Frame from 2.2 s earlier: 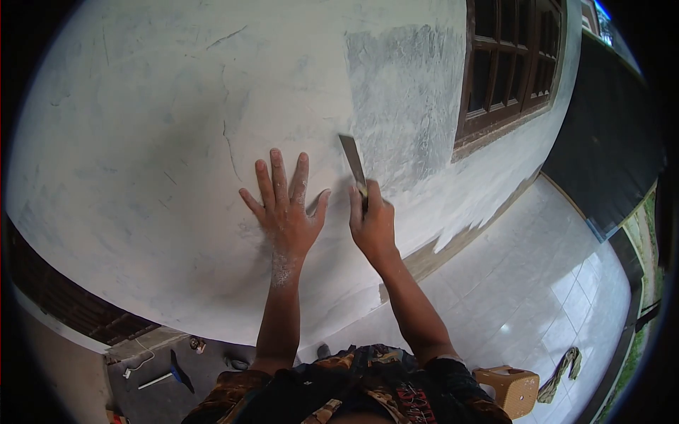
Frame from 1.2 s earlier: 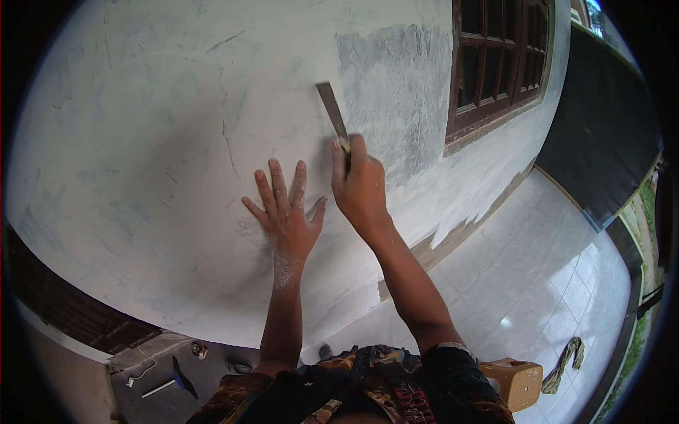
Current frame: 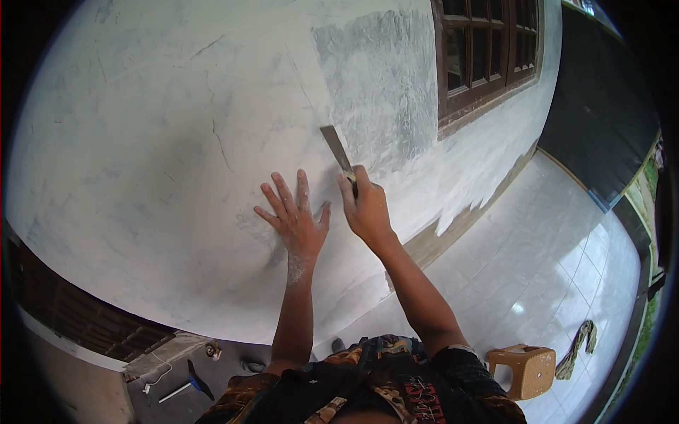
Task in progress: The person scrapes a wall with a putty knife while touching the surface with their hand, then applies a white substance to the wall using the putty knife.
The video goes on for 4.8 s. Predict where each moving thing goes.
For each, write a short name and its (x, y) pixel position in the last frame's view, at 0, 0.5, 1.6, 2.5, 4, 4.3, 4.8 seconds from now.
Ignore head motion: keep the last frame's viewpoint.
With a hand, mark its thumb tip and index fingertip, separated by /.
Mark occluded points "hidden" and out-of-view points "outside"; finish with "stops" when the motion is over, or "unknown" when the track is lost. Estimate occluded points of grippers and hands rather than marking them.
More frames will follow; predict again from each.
metal putty knife: (344, 162) (377, 215) (372, 207) (369, 214) stops
left hand: (325, 205)/(300, 171) (335, 202)/(301, 174) (342, 198)/(298, 174) unknown
right hand: (342, 178)/(351, 181) (377, 214)/(377, 237) (373, 206)/(374, 231) (371, 210)/(375, 233) (367, 216)/(370, 239) stops

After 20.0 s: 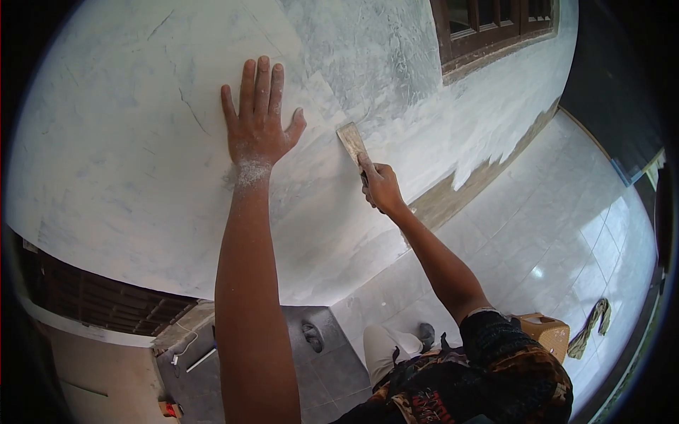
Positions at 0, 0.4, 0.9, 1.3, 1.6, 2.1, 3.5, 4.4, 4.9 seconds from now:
metal putty knife: (359, 154) (357, 150) (360, 154) (357, 148) (359, 147) (363, 152) (367, 148) (366, 142) (363, 138)
right hand: (359, 155)/(367, 182) (360, 151)/(369, 180) (360, 154)/(370, 181) (360, 149)/(368, 178) (361, 149)/(371, 177) (364, 150)/(372, 178) (369, 144)/(376, 172) (368, 141)/(375, 171) (368, 136)/(374, 166)

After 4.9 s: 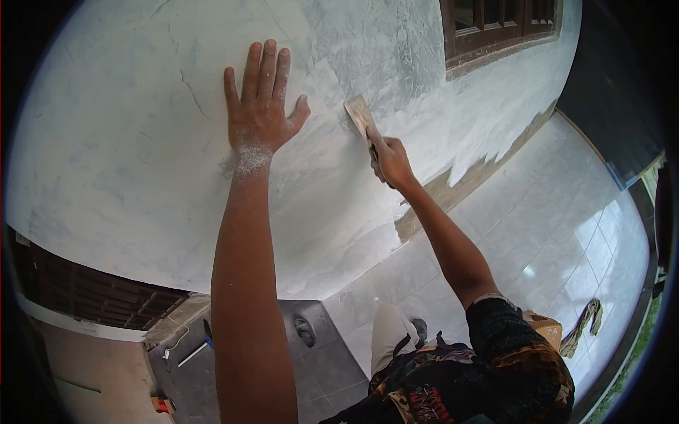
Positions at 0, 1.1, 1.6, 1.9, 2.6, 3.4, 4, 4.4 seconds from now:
metal putty knife: (366, 128) (369, 142) (363, 133) (364, 134) (362, 137) (364, 127) (361, 131) (361, 133)

